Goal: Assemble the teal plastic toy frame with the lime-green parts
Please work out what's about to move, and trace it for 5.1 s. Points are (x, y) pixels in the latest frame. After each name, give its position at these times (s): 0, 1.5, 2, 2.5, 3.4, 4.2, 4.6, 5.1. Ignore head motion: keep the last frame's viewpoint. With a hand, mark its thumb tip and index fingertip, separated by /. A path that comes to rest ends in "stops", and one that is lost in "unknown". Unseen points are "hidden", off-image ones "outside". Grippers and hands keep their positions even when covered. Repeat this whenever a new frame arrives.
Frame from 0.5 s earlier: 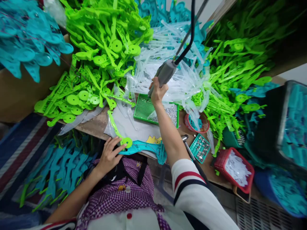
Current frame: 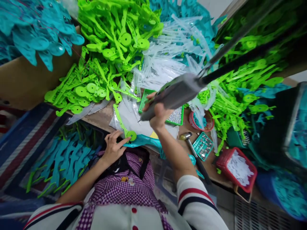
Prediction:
gray electric screwdriver: (170, 96) (156, 130) (135, 121) (148, 124) (194, 115) (190, 106) (191, 99) (169, 41)
teal plastic toy frame: (156, 144) (163, 142) (163, 142) (163, 142) (167, 142) (163, 143) (164, 141) (156, 135)
lime-green plastic arm with disc: (123, 127) (121, 114) (121, 113) (121, 111) (124, 121) (121, 122) (120, 120) (112, 114)
left hand: (126, 142)/(130, 138) (132, 124)/(131, 126) unknown
right hand: (162, 99)/(149, 96) (140, 125)/(134, 119) (122, 122)/(125, 121) (140, 119)/(138, 119) (156, 114)/(158, 115) (158, 112)/(157, 109) (160, 120)/(160, 110) (158, 118)/(151, 116)

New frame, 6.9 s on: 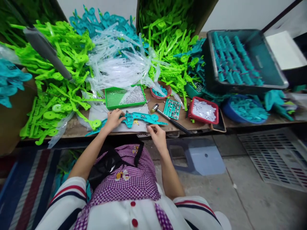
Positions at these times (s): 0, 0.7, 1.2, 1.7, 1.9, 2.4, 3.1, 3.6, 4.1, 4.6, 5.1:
teal plastic toy frame: (129, 118) (128, 119) (129, 119) (130, 119) (129, 118) (131, 117) (130, 115) (131, 114) (132, 113) (131, 114) (129, 113)
left hand: (124, 117)/(124, 117) (139, 130)/(145, 125) (129, 118)/(133, 117) (126, 118)/(130, 116) (126, 118)/(129, 117) (144, 137)/(151, 128) (131, 120)/(132, 122) stops
right hand: (148, 127)/(147, 129) (142, 130)/(141, 132) (155, 140)/(155, 143) (156, 133)/(155, 135) (153, 134)/(151, 137) (145, 133)/(143, 137) (152, 98)/(149, 103) (158, 77)/(156, 79) (169, 84)/(166, 86) (157, 79)/(159, 78) (156, 75)/(157, 77)

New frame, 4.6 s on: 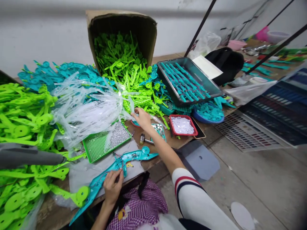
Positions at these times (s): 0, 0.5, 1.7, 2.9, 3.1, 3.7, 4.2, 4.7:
teal plastic toy frame: (120, 163) (117, 163) (119, 162) (118, 163) (118, 162) (117, 163) (117, 163) (113, 167)
lime-green plastic arm with disc: hidden hidden (149, 122) (161, 163) (159, 156) (156, 155) (152, 153) (138, 140)
left hand: (122, 171)/(123, 171) (122, 171)/(124, 171) (122, 171)/(123, 171) (128, 162)/(130, 161) (128, 162)/(129, 161) (127, 164)/(128, 163) (127, 165)/(128, 164) (123, 170)/(124, 169)
right hand: (132, 114)/(134, 111) (130, 109)/(132, 110) (150, 129)/(147, 131) (171, 172)/(170, 175) (168, 166)/(166, 169) (165, 165)/(163, 168) (158, 158)/(156, 161) (146, 150)/(145, 151)

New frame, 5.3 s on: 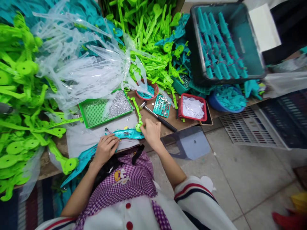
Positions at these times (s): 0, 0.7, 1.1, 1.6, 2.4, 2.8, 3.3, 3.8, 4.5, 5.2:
teal plastic toy frame: (108, 138) (109, 140) (108, 140) (108, 141) (110, 140) (109, 141) (109, 141) (108, 140) (110, 141) (113, 143)
lime-green plastic arm with disc: (139, 115) (139, 117) (140, 118) (140, 117) (140, 115) (140, 115) (144, 117) (142, 118) stops
small hammer with black handle: (158, 118) (158, 118) (158, 118) (158, 118) (160, 118) (163, 114) stops
left hand: (118, 143)/(120, 141) (119, 143)/(121, 142) (118, 142)/(121, 142) (119, 143)/(120, 143) (119, 143)/(120, 142) (119, 143)/(120, 143) (119, 143)/(120, 143) (119, 143)/(120, 143) (123, 142)/(126, 140) (137, 122)/(135, 111)
right hand: (143, 126)/(143, 128) (144, 127)/(143, 129) (145, 127)/(144, 130) (145, 128)/(145, 131) (152, 113)/(154, 113) (152, 111)/(152, 109) (139, 118)/(144, 119) (139, 120)/(144, 120) (132, 139)/(131, 131) (144, 125)/(144, 128)

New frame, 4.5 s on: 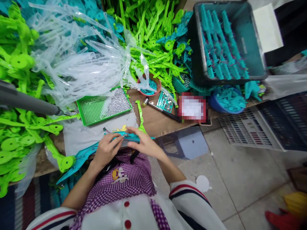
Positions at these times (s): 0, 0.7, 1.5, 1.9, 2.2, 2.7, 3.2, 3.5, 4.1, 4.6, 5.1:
lime-green plastic arm with disc: (141, 118) (142, 118) (142, 118) (142, 118) (142, 118) (142, 119) (141, 120) (142, 119) (142, 119) (142, 121) (142, 126)
left hand: (121, 141)/(124, 139) (136, 121)/(134, 110) (139, 129)/(140, 129) (139, 129)/(139, 130) (140, 127)/(140, 122) (143, 136)/(144, 130) (143, 136)/(144, 130) (142, 136)/(144, 130) (142, 136)/(144, 130) (143, 140)/(146, 133) (148, 117)/(149, 114)
right hand: (131, 138)/(129, 130) (143, 124)/(143, 127) (141, 128)/(140, 125) (141, 129)/(140, 129) (143, 121)/(142, 123) (141, 111)/(141, 111) stops

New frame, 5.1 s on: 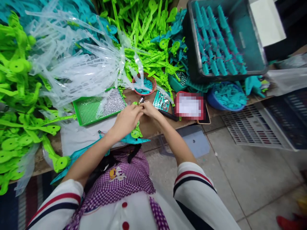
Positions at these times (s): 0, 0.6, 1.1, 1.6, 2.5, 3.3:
left hand: (141, 116)/(143, 113) (140, 115)/(141, 114) (131, 121)/(135, 119) (139, 121)/(142, 120) (136, 127)/(138, 125) (135, 127)/(135, 127)

